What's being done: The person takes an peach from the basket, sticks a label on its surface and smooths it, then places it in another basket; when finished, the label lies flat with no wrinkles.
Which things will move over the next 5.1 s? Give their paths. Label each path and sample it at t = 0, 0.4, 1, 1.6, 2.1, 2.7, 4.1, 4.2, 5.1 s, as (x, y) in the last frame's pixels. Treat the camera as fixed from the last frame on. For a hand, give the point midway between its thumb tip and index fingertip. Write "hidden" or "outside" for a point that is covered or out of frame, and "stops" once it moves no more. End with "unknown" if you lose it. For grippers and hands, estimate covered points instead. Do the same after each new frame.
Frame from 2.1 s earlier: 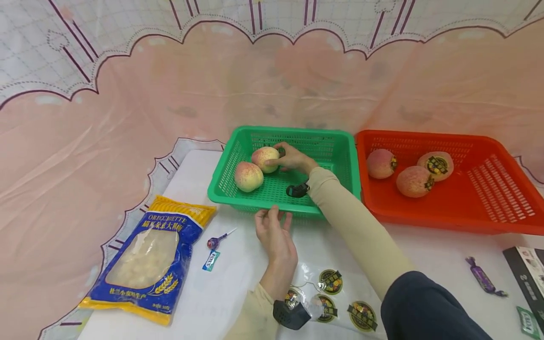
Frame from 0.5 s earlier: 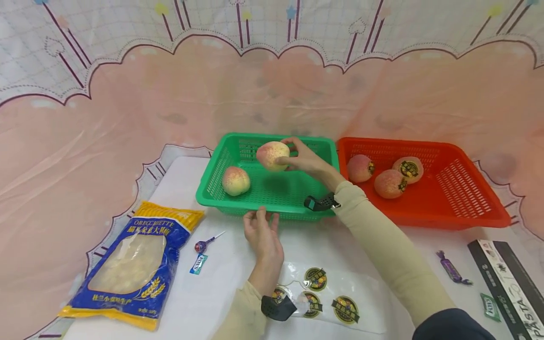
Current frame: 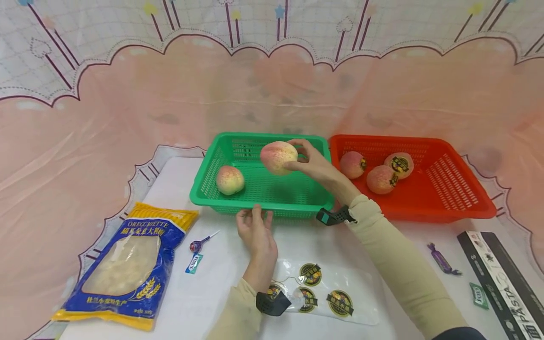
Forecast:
pink and yellow peach: (279, 158) (295, 165) (310, 182) (319, 199) (327, 222) (331, 240) (323, 231) stops
left hand: (250, 205) (250, 206) (250, 206) (250, 205) (250, 205) (250, 206) (278, 222) (285, 229) (305, 267)
right hand: (280, 154) (296, 162) (312, 178) (321, 197) (328, 219) (328, 238) (327, 232) (329, 232) (334, 256)

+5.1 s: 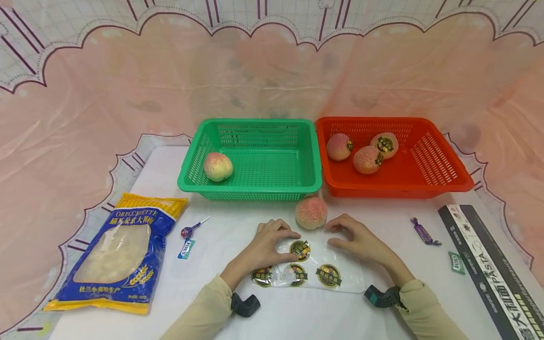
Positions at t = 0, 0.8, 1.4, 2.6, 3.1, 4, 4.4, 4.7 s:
round black and gold sticker: (299, 250) (293, 235) (311, 227) (313, 217) (313, 218) (314, 218) (315, 218) (315, 222)
left hand: (294, 248) (289, 236) (303, 225) (300, 213) (300, 215) (297, 212) (298, 208) (304, 212)
right hand: (321, 236) (323, 230) (313, 226) (316, 214) (316, 216) (320, 217) (317, 208) (310, 211)

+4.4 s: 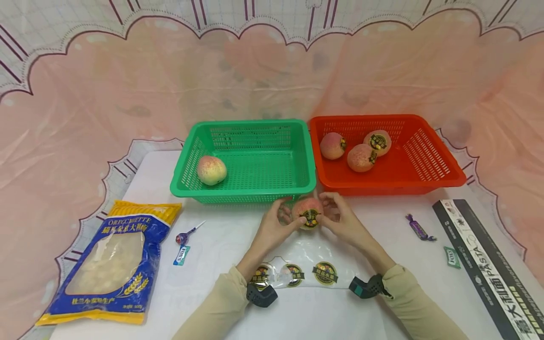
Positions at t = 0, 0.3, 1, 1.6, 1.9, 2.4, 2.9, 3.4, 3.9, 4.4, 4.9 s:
pink and yellow peach: (308, 212) (306, 216) (303, 225) stops
round black and gold sticker: (310, 218) (310, 223) (304, 232) stops
left hand: (293, 209) (299, 213) (302, 224) (300, 223) (297, 220) (297, 217) (298, 220) (301, 221) (302, 220) (303, 223) (303, 225)
right hand: (312, 208) (305, 211) (299, 218) (302, 223) (302, 224) (301, 225) (299, 224) (301, 224) (347, 196) (405, 184) (419, 180)

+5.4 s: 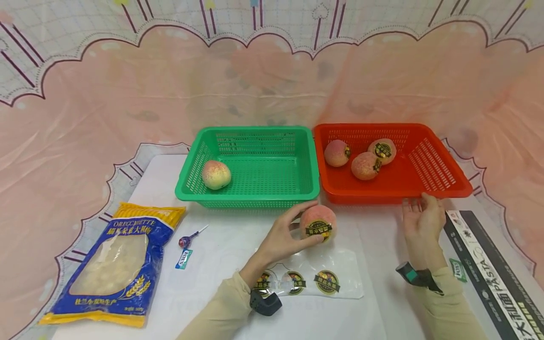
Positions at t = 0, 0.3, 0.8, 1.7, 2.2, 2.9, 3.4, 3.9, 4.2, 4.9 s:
pink and yellow peach: (318, 225) (328, 212) (347, 186) (371, 162) (384, 170) (397, 175) (399, 181) (396, 184) stops
round black and gold sticker: (319, 230) (328, 218) (348, 192) (375, 166) (389, 172) (402, 177) (403, 184) (402, 187) stops
left hand: (314, 219) (323, 208) (342, 180) (368, 154) (385, 164) (397, 170) (400, 179) (397, 183) (393, 178) (355, 164)

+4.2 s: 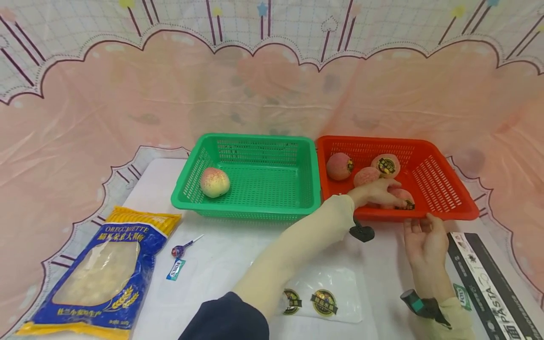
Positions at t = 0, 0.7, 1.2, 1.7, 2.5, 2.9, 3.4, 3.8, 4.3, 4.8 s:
left hand: (398, 194) (359, 179) (332, 187) (289, 207) (240, 215) (233, 213) (230, 207) (234, 211) stops
right hand: (426, 209) (425, 213) (420, 210) (355, 185) (278, 162) (257, 160) (235, 162) (223, 169) (210, 175) (208, 171)

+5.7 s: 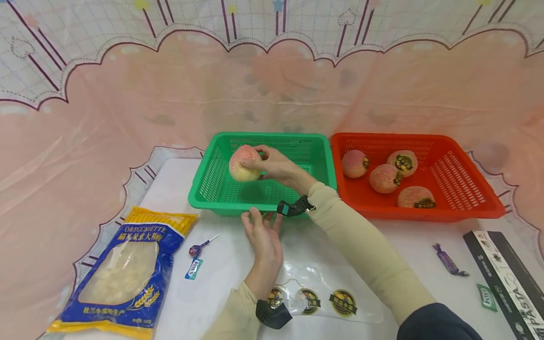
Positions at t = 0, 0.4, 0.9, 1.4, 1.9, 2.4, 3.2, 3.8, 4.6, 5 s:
pink and yellow peach: (246, 163) (266, 163) (287, 173) (302, 188) (316, 211) (327, 229) (322, 242) stops
left hand: (249, 210) (249, 210) (248, 209) (249, 208) (250, 207) (248, 206) (246, 212) (290, 235) (294, 259) (295, 259)
right hand: (240, 157) (260, 157) (281, 164) (298, 178) (313, 204) (324, 225) (317, 239) (321, 238) (333, 296) (335, 296)

